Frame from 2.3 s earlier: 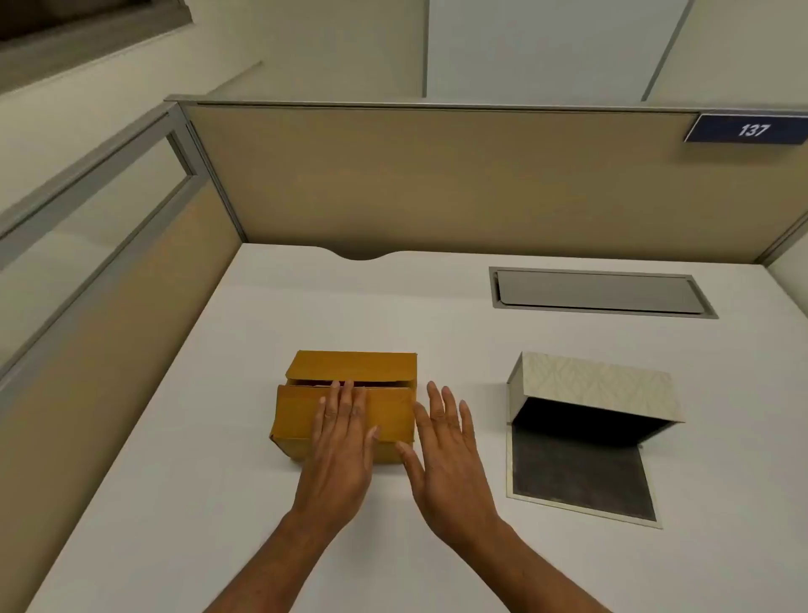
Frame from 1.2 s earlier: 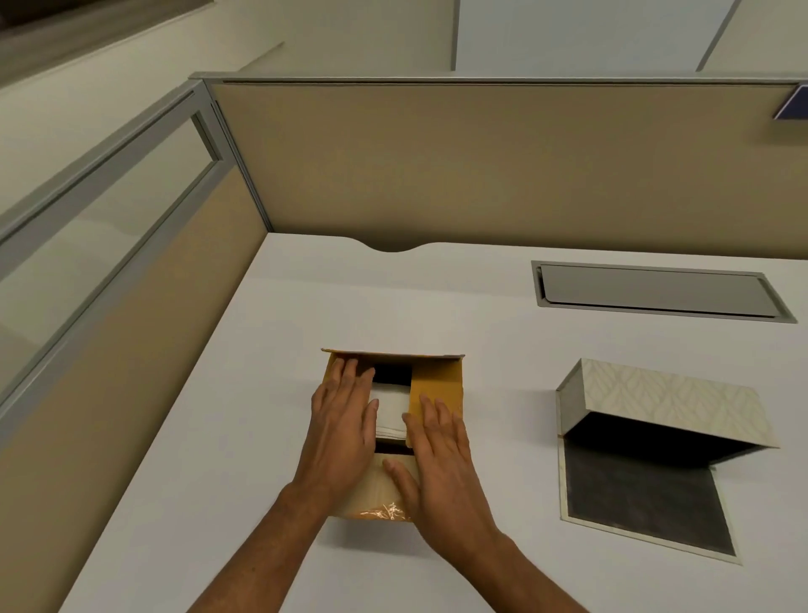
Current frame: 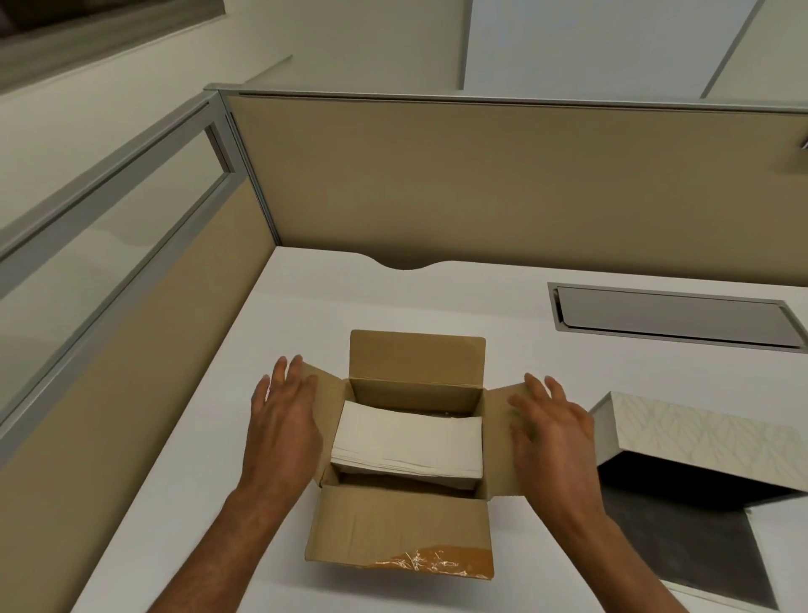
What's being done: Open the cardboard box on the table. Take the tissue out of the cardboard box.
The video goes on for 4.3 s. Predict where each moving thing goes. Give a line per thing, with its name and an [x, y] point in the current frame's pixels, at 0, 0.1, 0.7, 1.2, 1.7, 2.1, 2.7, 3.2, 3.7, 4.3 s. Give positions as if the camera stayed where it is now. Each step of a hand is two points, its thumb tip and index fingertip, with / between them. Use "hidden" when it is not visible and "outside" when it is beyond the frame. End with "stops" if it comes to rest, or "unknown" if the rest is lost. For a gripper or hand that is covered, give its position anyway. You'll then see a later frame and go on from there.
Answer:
stack of white tissues: [408, 444] [408, 444] [408, 444] [408, 444] [408, 444] [407, 451] [407, 451] [409, 446] [414, 440] [414, 421]
left hand: [305, 419]/[310, 380] [321, 416]/[312, 382] [346, 429]/[332, 402] [403, 453]/[394, 403] [402, 456]/[395, 401] [402, 456]/[396, 399] [402, 469]/[397, 396] [391, 466]/[393, 403] [393, 460]/[394, 405] [388, 435]/[376, 374]
right hand: [520, 431]/[512, 406] [519, 440]/[516, 425] [474, 444]/[498, 420] [416, 450]/[419, 403] [409, 471]/[419, 415] [413, 476]/[426, 420] [416, 481]/[417, 410] [430, 467]/[426, 409] [432, 464]/[437, 407] [441, 433]/[460, 379]

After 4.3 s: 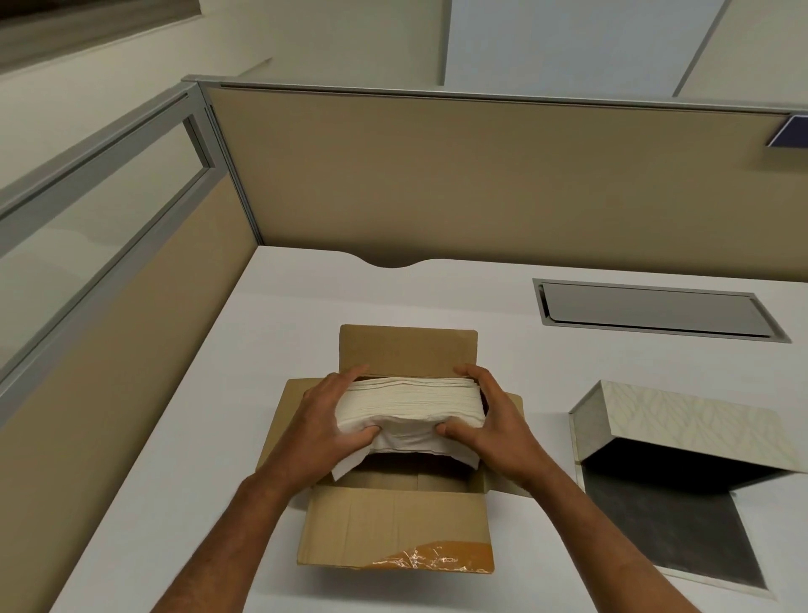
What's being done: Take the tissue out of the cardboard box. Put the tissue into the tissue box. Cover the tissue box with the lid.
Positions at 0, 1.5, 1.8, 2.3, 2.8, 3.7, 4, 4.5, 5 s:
stack of white tissues: [408, 415] [763, 531] [750, 516] [730, 503] [726, 497] [731, 497] [733, 497] [755, 502] [738, 503]
left hand: [382, 431]/[368, 368] [643, 462]/[579, 429] [637, 464]/[579, 432] [624, 455]/[574, 433] [621, 450]/[580, 429] [623, 463]/[596, 438] [616, 464]/[590, 442] [632, 468]/[587, 438] [642, 528]/[640, 488]
right hand: [436, 426]/[454, 370] [795, 515]/outside [780, 505]/[805, 493] [757, 489]/[777, 480] [747, 482]/[765, 472] [752, 479]/[770, 469] [757, 479]/[766, 468] [794, 495]/[799, 479] [748, 536]/[732, 510]

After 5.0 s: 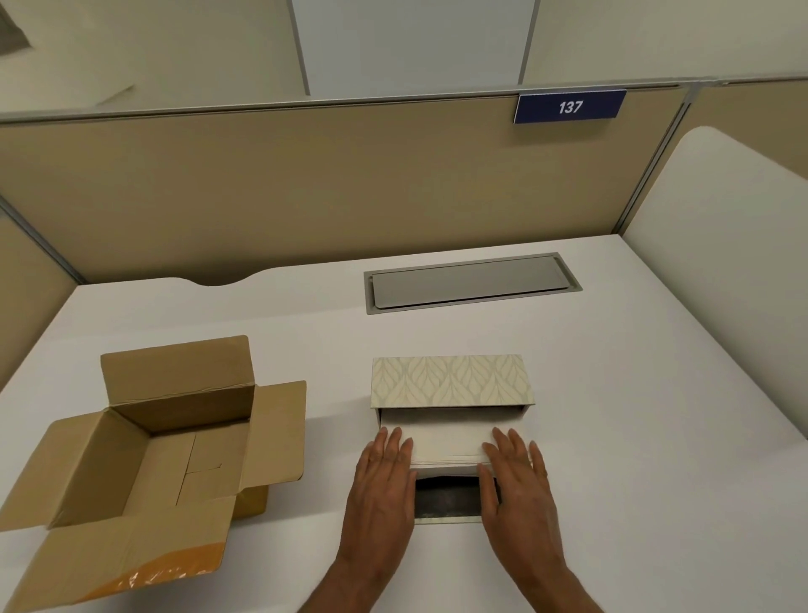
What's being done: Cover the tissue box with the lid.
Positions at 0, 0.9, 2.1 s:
cream patterned tissue box with hinged lid: [451, 389] [448, 385] [459, 449]
left hand: [411, 486]/[408, 450] [430, 393]/[416, 352] [431, 489]/[431, 454]
right hand: [485, 471]/[485, 450] [457, 380]/[462, 347] [460, 486]/[469, 456]

